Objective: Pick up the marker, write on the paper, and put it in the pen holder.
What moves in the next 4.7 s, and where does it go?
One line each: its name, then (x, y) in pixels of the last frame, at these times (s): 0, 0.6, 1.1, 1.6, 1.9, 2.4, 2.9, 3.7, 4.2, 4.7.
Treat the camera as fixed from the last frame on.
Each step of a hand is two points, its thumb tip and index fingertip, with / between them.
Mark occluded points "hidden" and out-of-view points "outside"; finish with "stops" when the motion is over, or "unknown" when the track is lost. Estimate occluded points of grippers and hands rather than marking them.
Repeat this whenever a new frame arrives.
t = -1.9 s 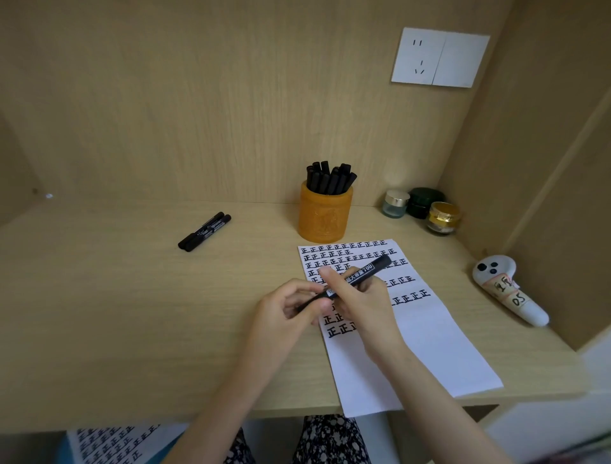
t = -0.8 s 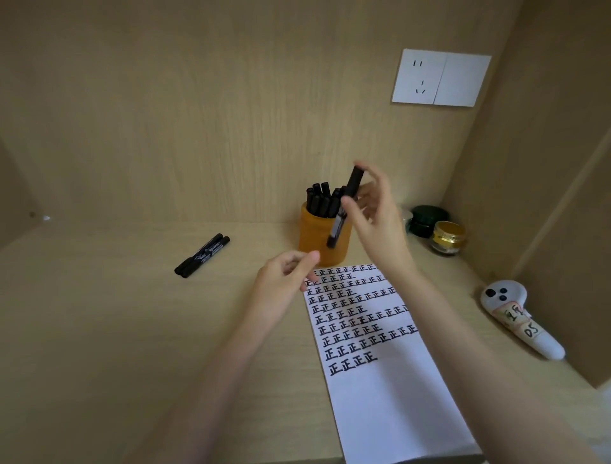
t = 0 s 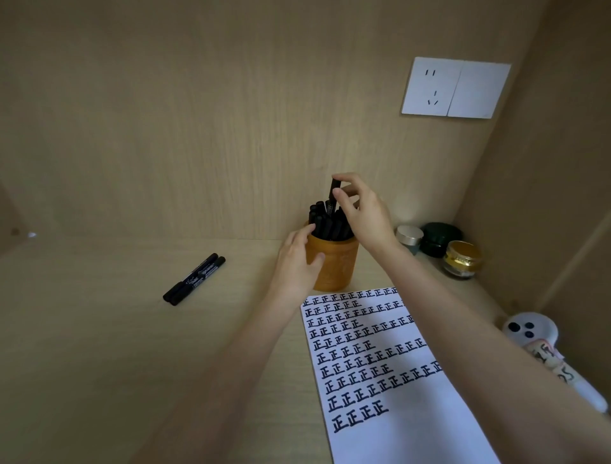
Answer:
black marker: (199, 281) (199, 281) (199, 281) (205, 281) (240, 302) (273, 324) (338, 359) (357, 384) (440, 375) (442, 379)
black marker: (191, 276) (191, 276) (191, 276) (198, 274) (236, 295) (243, 314) stops
left hand: (322, 249)/(312, 218) (305, 251)/(302, 228) (201, 290)/(203, 267) (195, 297)/(189, 285) (223, 316)/(223, 304) (255, 330)/(257, 319) (323, 371)/(331, 381) (345, 400)/(344, 393) (332, 414)/(334, 387) (332, 420)/(335, 394)
right hand: (338, 187)/(336, 175) (328, 200)/(326, 196) (306, 277)/(294, 275) (309, 306)/(296, 304) (311, 322)/(297, 320) (314, 327)/(309, 327) (313, 354)/(325, 384) (351, 358)/(366, 384) (406, 348)/(399, 371) (404, 360)/(407, 385)

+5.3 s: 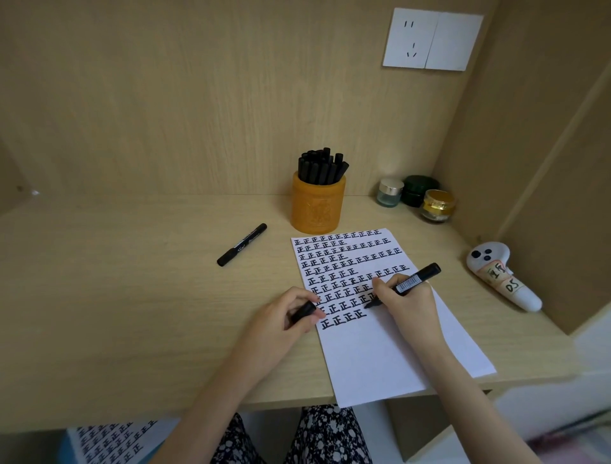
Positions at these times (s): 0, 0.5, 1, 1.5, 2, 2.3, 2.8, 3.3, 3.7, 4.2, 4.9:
black marker: (404, 286) (407, 286) (408, 286) (408, 285) (405, 286) (407, 287) (406, 287) (411, 286) (420, 283) (379, 275) (348, 278)
black marker cap: (303, 312) (302, 313) (302, 312) (302, 312) (302, 312) (302, 312) (302, 312) (302, 312) (303, 313) (304, 302) (310, 294)
left hand: (321, 316)/(323, 301) (320, 316)/(323, 300) (319, 317)/(323, 300) (319, 318)/(322, 300) (319, 317)/(322, 300) (319, 316)/(323, 301) (319, 316)/(323, 300) (321, 318)/(321, 302) (322, 316)/(316, 302) (318, 310)/(315, 291) (325, 302)/(315, 298)
right hand: (375, 279)/(381, 300) (379, 277)/(383, 298) (382, 287)/(388, 303) (382, 283)/(390, 299) (378, 281)/(384, 301) (379, 286)/(389, 304) (378, 286)/(386, 305) (384, 287)/(393, 298) (387, 269)/(394, 289) (354, 257)/(370, 278) (331, 264)/(348, 283)

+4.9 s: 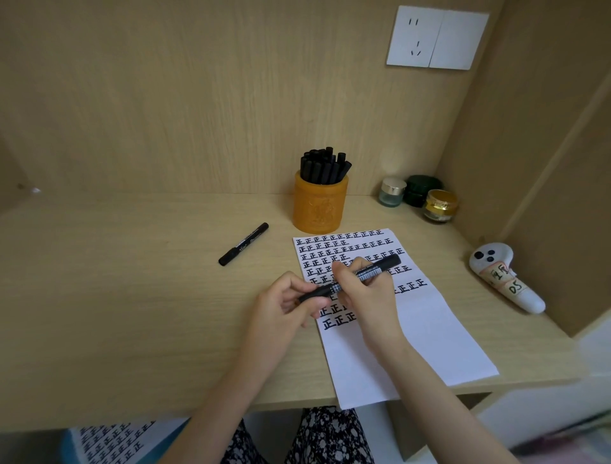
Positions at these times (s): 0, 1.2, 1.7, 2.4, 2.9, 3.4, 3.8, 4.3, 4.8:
black marker: (350, 278) (349, 191) (355, 120) (339, 147) (341, 142) (364, 131) (342, 159) (343, 162) (336, 171)
left hand: (328, 302)/(318, 298) (313, 201)/(311, 194) (318, 175)/(318, 147) (331, 169)/(324, 138) (352, 170)/(324, 141) (334, 160)/(335, 139) (339, 160)/(328, 129) (332, 167)/(322, 139) (329, 168)/(320, 138)
right hand: (333, 265)/(351, 284) (341, 182)/(360, 139) (358, 110)/(375, 80) (344, 132)/(343, 122) (347, 129)/(349, 117) (379, 114)/(385, 104) (344, 149)/(342, 139) (346, 152)/(346, 141) (341, 171)/(334, 157)

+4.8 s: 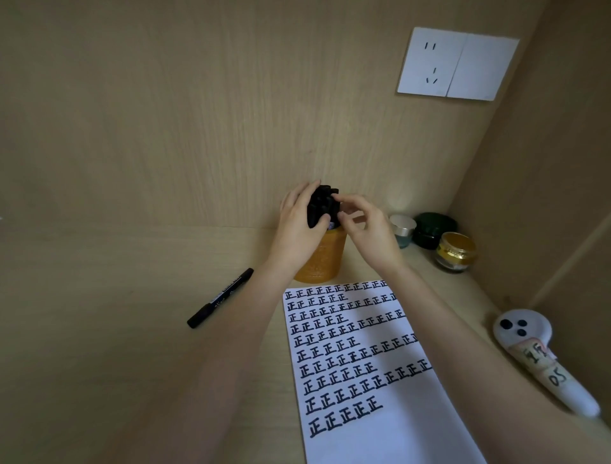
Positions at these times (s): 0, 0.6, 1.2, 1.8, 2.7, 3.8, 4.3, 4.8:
black marker: (221, 298) (221, 298) (228, 305) (319, 349) (430, 356) (437, 378) stops
black marker cap: hidden hidden hidden (283, 362) (277, 384) (288, 402) stops
left hand: (326, 212)/(316, 175) (257, 265)/(255, 238) (211, 317)/(206, 309) (302, 358)/(305, 354) (294, 379)/(308, 364) (313, 406)/(313, 377) stops
right hand: (340, 215)/(333, 198) (360, 230)/(364, 199) (351, 281)/(338, 270) (307, 326)/(317, 360) (422, 331)/(409, 338) (400, 357)/(409, 389) (405, 361)/(414, 390) (405, 369)/(415, 393)

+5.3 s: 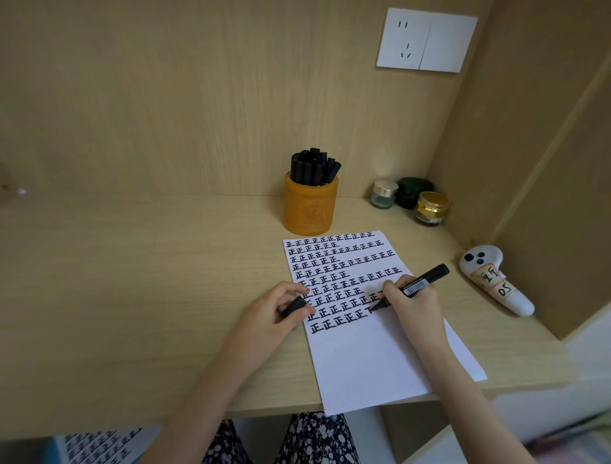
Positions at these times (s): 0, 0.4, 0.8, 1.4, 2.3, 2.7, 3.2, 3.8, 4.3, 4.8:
black marker: (410, 288) (409, 289) (409, 289) (410, 289) (422, 285) (379, 274) (348, 279) (339, 269) (326, 240) (358, 154)
black marker cap: (293, 306) (293, 306) (292, 307) (293, 307) (292, 302) (294, 295) (308, 294) (301, 285) hidden hidden
left hand: (312, 309)/(313, 293) (312, 308)/(314, 293) (313, 309)/(313, 294) (312, 310)/(313, 294) (309, 305)/(299, 292) (309, 304)/(304, 288) (323, 303)/(311, 287) (321, 288)/(313, 281) (321, 232)/(315, 229) (307, 177)/(283, 154)
right hand: (385, 286)/(393, 304) (384, 284)/(392, 305) (382, 289)/(393, 306) (383, 288)/(391, 303) (392, 265)/(399, 277) (353, 257)/(366, 278) (328, 264)/(342, 285) (319, 252)/(338, 280) (317, 245)/(315, 230) (359, 147)/(383, 119)

